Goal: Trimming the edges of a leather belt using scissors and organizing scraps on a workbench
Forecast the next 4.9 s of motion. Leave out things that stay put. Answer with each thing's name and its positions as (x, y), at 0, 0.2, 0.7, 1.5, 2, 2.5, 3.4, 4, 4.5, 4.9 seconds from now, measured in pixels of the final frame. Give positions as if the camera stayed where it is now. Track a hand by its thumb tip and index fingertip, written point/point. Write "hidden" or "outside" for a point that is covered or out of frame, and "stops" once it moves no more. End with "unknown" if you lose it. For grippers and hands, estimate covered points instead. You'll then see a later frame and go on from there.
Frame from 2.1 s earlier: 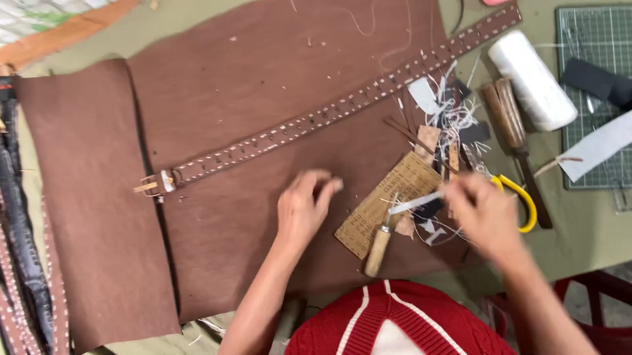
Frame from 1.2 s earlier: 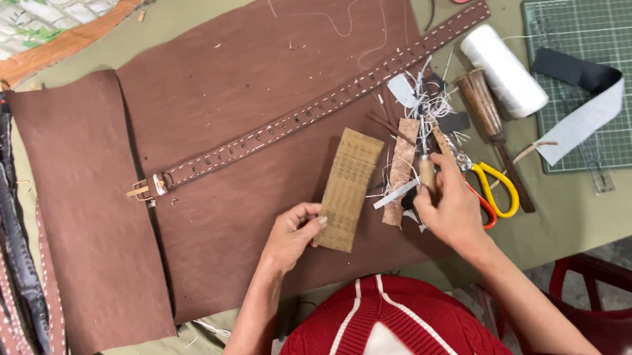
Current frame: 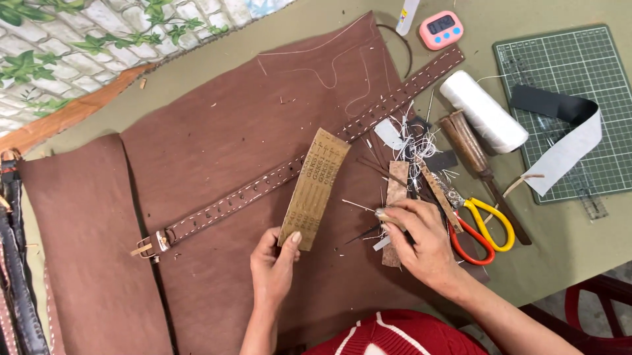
brown sandpaper sheet: (314, 189) (334, 216) (325, 224) (321, 224) (321, 224) (321, 224) (412, 189) (302, 185) stops
awl with light wooden handle: (384, 214) (385, 213) (352, 256) stops
mottled tan leather strip: (396, 202) (396, 202) (401, 229) (488, 232) (472, 140) (326, 195) (249, 200) (251, 210) (306, 192) (246, 175)
left hand: (295, 235)/(294, 240) (304, 259)/(303, 261) (311, 274)/(287, 247) (421, 249)/(402, 209) (360, 211)/(364, 214) (310, 223)/(314, 189) (284, 220)/(284, 201) (300, 229)/(303, 236) (313, 241)/(303, 220) (278, 190)/(275, 176)
right hand: (387, 225)/(386, 210) (394, 204)/(390, 198) (416, 187)/(410, 181) (467, 205)/(473, 199) (568, 112)/(570, 109) (405, 138)/(401, 132) (483, 198)/(489, 175) (311, 211)/(303, 194) (349, 185)/(350, 185) (331, 204)/(310, 193)

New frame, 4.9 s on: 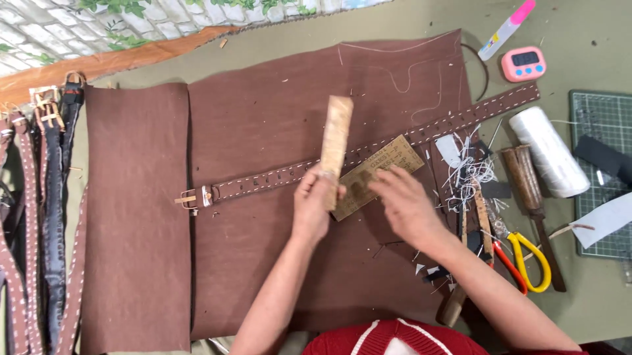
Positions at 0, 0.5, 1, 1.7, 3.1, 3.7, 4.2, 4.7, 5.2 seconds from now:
brown sandpaper sheet: (371, 177) (371, 177) (371, 177) (371, 177) (355, 185) (361, 183) (367, 181) (450, 183) (426, 191)
awl with light wooden handle: (453, 304) (446, 286) (519, 206) (514, 177) stops
mottled tan leather strip: (335, 150) (331, 148) (330, 155) (333, 155) (351, 155) (340, 154) (342, 157) (378, 194) (376, 195)
left hand: (331, 176)/(330, 162) (325, 174)/(327, 164) (326, 177)/(328, 165) (330, 178)/(331, 168) (331, 179)/(335, 166) (325, 177)/(327, 163) (324, 178)/(328, 165) (360, 208)/(372, 198) (359, 208)/(365, 196)
right hand: (381, 203)/(366, 186) (433, 284)/(453, 250) (508, 211)/(520, 167) (505, 179)/(529, 159) (380, 200)/(361, 163) (380, 197)/(364, 159) (382, 187)/(375, 157) (473, 192)/(463, 164) (424, 192)/(424, 170)

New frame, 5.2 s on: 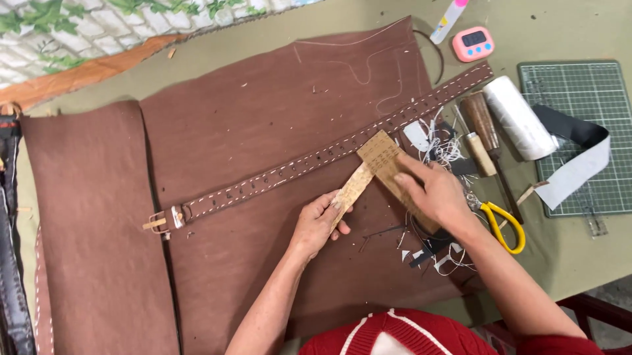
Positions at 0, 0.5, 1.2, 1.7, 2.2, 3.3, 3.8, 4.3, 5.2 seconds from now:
brown sandpaper sheet: (399, 179) (377, 192) (397, 173) (404, 170) (417, 176) (395, 178) (418, 181) (360, 212) (386, 194)
mottled tan leather strip: (353, 189) (352, 190) (355, 186) (356, 188) (364, 177) (352, 186) (355, 175) (333, 174) (322, 197)
left hand: (338, 205)/(342, 191) (338, 204)/(344, 190) (337, 205)/(342, 189) (336, 205)/(343, 189) (344, 204)/(347, 188) (343, 215)/(337, 193) (340, 206)/(332, 183) (351, 215)/(348, 204) (300, 194)/(307, 173)
right hand: (399, 179)/(395, 158) (378, 197)/(371, 171) (392, 171)/(394, 156) (403, 168)/(406, 149) (408, 181)/(418, 139) (386, 192)/(400, 154) (413, 191)/(420, 150) (355, 222)/(360, 186) (375, 208)/(385, 168)

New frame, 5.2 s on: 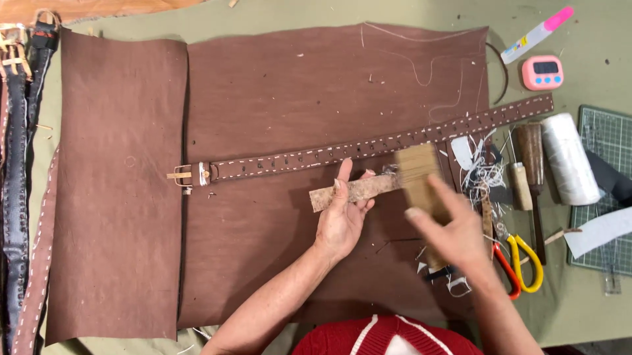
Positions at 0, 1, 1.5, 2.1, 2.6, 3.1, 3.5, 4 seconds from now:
brown sandpaper sheet: (426, 202) (394, 212) (382, 221) (394, 206) (409, 205) (415, 202) (388, 214) (422, 214)
mottled tan leather strip: (357, 190) (359, 194) (367, 194) (364, 190) (369, 192) stops
left hand: (338, 182)/(346, 162) (341, 184)/(350, 160) (340, 185)/(350, 161) (339, 185)/(347, 163) (340, 189)/(350, 168) (340, 187)/(350, 165) (343, 186)/(351, 162) (362, 191)/(367, 183)
right hand: (410, 213)/(429, 176) (377, 237)/(394, 192) (368, 240)/(383, 192) (378, 224)/(391, 189) (391, 214)/(406, 185) (398, 208)/(416, 177) (374, 231)/(387, 190) (412, 225)/(425, 171)

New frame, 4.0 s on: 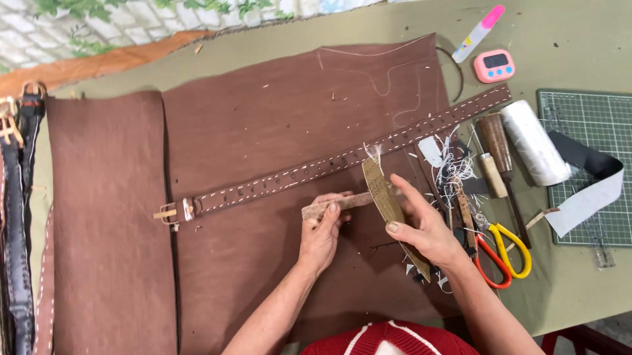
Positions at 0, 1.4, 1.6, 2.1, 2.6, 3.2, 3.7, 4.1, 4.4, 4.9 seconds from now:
brown sandpaper sheet: (393, 215) (406, 199) (366, 230) (366, 223) (392, 207) (400, 206) (386, 224) (379, 230) (414, 204) (410, 219)
mottled tan leather strip: (346, 203) (356, 194) (363, 187) (363, 186) (359, 195) (367, 196) (367, 197) (376, 190) (371, 196) (365, 199)
left hand: (335, 201)/(340, 193) (322, 198)/(340, 184) (321, 197)/(337, 189) (325, 193)/(345, 181) (329, 200)/(348, 185) (359, 216)/(339, 188) (350, 223)/(335, 182) (350, 224)/(338, 182) (350, 222)/(337, 181) (351, 219)/(341, 189)
right hand: (384, 226)/(391, 174) (390, 204)/(405, 174) (353, 244)/(360, 198) (355, 238)/(362, 199) (372, 213)/(387, 182) (409, 212)/(392, 193) (375, 236)/(386, 198) (372, 238)/(380, 196) (398, 206)/(416, 175) (404, 208)/(409, 185)

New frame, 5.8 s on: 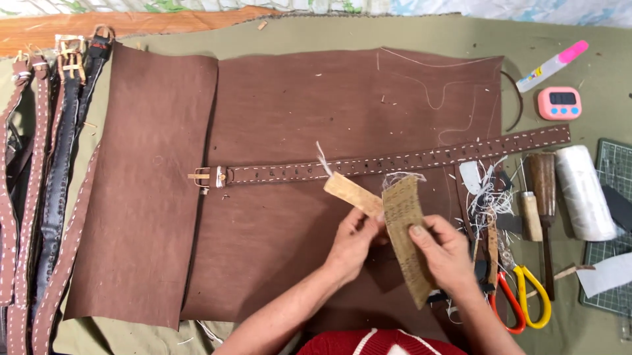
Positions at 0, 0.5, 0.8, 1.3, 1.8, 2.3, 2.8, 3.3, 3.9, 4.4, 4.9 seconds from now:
brown sandpaper sheet: (407, 239) (378, 99) (377, 109) (391, 103) (351, 111) (369, 104) (388, 99) (377, 105) (368, 110) (383, 103) (404, 97)
mottled tan leather strip: (364, 200) (337, 94) (339, 100) (348, 94) (341, 89) (339, 95) (340, 92) (345, 93) (341, 100) (343, 98) (349, 103)
left hand: (381, 216)/(383, 211) (329, 92)/(336, 83) (331, 100)/(340, 88) (336, 95)/(346, 81) (327, 92)/(335, 89) (325, 95)/(338, 82) (324, 93)/(338, 78) (328, 96)/(342, 82) (325, 100)/(342, 87) (327, 99)/(343, 86) (328, 95)/(345, 93)
right hand: (413, 232)/(408, 228) (373, 97)/(383, 71) (362, 108)/(377, 88) (394, 94)/(397, 78) (350, 105)/(352, 86) (369, 90)/(373, 74) (395, 84)/(397, 68) (381, 90)/(385, 70) (372, 97)/(372, 85) (392, 88)/(390, 76) (416, 77)/(415, 67)

